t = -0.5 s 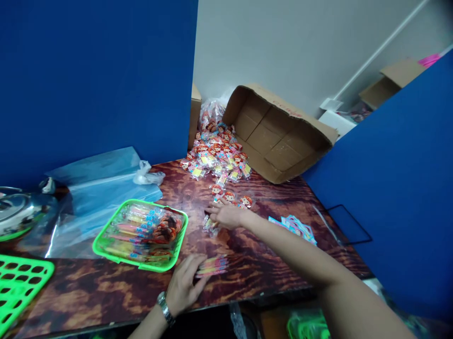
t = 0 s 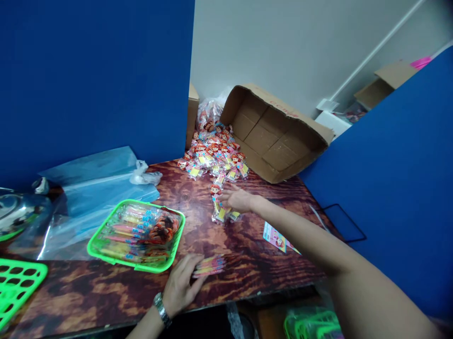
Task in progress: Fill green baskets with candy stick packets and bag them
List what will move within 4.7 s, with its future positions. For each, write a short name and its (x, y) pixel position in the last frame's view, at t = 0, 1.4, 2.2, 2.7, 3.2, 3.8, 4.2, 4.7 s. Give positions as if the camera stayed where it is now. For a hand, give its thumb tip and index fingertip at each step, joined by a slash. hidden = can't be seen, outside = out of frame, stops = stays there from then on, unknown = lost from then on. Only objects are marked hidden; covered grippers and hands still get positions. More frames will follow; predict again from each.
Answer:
small bunch of candy stick packets: (226, 214) (239, 218) (203, 226) (201, 250) (206, 252) (205, 254) stops
left hand: (204, 273)/(205, 257) (203, 274)/(205, 258) (203, 274)/(203, 259) (203, 273)/(203, 265) (201, 278)/(204, 271) (202, 280)/(205, 273) (201, 279)/(204, 271) (203, 274)/(193, 245)
right hand: (227, 208)/(223, 207) (242, 221)/(237, 212) (208, 233)/(198, 217) (210, 254)/(199, 240) (216, 263)/(203, 242) (212, 263)/(202, 248) (209, 253)/(202, 249) (208, 274)/(200, 245)

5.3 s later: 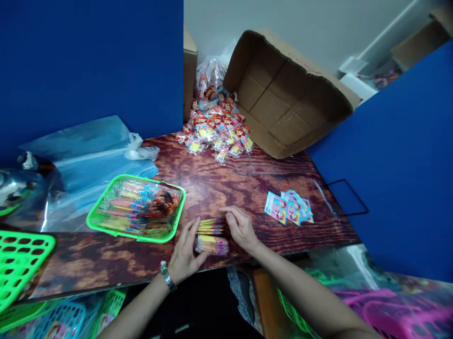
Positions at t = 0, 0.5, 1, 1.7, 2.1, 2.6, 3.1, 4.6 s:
green plastic basket: (137, 208) (137, 208) (137, 208) (137, 208) (137, 208) (136, 211) (157, 225) (144, 260)
stack of candy stick packets: (212, 238) (213, 237) (210, 234) (206, 236) (206, 231) (213, 212) (217, 190) (116, 290)
left hand: (206, 247)/(198, 219) (206, 247)/(198, 220) (205, 244)/(198, 219) (206, 244)/(196, 218) (201, 249)/(192, 223) (167, 246)/(177, 227) (155, 274)/(162, 266) (132, 292)/(95, 278)
right hand: (227, 212)/(217, 210) (257, 206)/(241, 199) (217, 231)/(213, 202) (212, 254)/(202, 215) (216, 243)/(204, 216) (215, 224)/(210, 198) (211, 196)/(213, 175) (148, 295)/(102, 255)

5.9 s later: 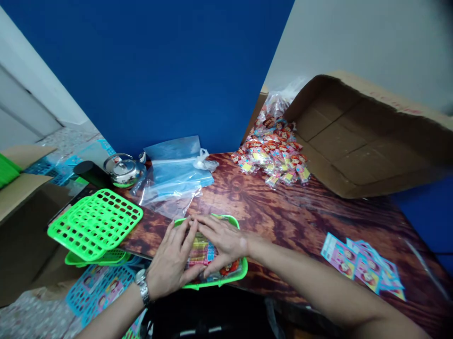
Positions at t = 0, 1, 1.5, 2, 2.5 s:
stack of candy stick packets: (204, 251) (207, 254) (206, 249) (214, 251) (214, 251)
left hand: (203, 262)/(198, 224) (208, 268)/(222, 243) (206, 260)/(218, 236) (208, 259)/(225, 242) (209, 262)/(225, 242)
right hand: (204, 277)/(190, 224) (209, 268)/(200, 234) (202, 245)/(201, 221) (230, 247)/(219, 229) (228, 243)/(224, 242)

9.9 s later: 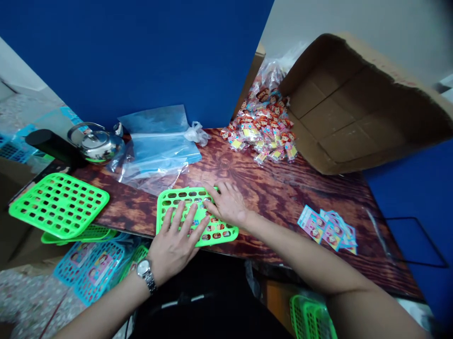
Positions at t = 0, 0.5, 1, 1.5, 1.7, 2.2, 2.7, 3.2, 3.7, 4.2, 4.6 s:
left hand: (202, 246)/(210, 219) (202, 245)/(211, 218) (203, 246)/(210, 217) (203, 245)/(215, 221) (203, 246)/(214, 221) (202, 238)/(219, 224) (205, 243)/(217, 218) (205, 243)/(206, 203) (206, 242)/(208, 199) (206, 241)/(210, 200) (205, 246)/(214, 204)
right hand: (203, 202)/(203, 184) (199, 191)/(198, 189) (198, 190)/(199, 192) (197, 192)/(195, 191) (196, 192)/(196, 192) (198, 189)/(195, 192) (198, 189)/(197, 193) (197, 186)/(199, 190) (200, 186)/(197, 180) (217, 247)/(205, 226) (216, 241)/(202, 233)

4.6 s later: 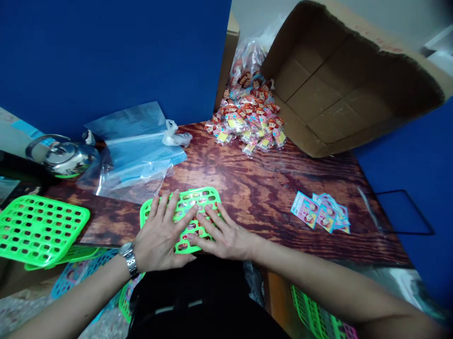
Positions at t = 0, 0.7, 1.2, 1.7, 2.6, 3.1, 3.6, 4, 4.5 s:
green plastic basket: (180, 225) (180, 225) (180, 225) (180, 225) (180, 225) (180, 225) (183, 235) (187, 224) (188, 220)
green perforated basket lid: (180, 220) (182, 219) (185, 221) (184, 222) (185, 220) (182, 224) (183, 231) (187, 222) (187, 218)
left hand: (194, 253)/(199, 208) (194, 249)/(198, 207) (194, 251)/(199, 206) (193, 248)/(198, 206) (191, 250)/(202, 205) (187, 258)/(204, 216) (173, 264)/(204, 226) (178, 243)/(208, 224) (169, 258)/(206, 223)
right hand: (206, 246)/(189, 241) (211, 222)/(201, 203) (199, 187)/(200, 192) (189, 193)/(188, 195) (191, 188)/(192, 193) (197, 192)/(196, 198) (209, 206)/(200, 202) (199, 196)/(196, 202) (177, 177)/(170, 194)

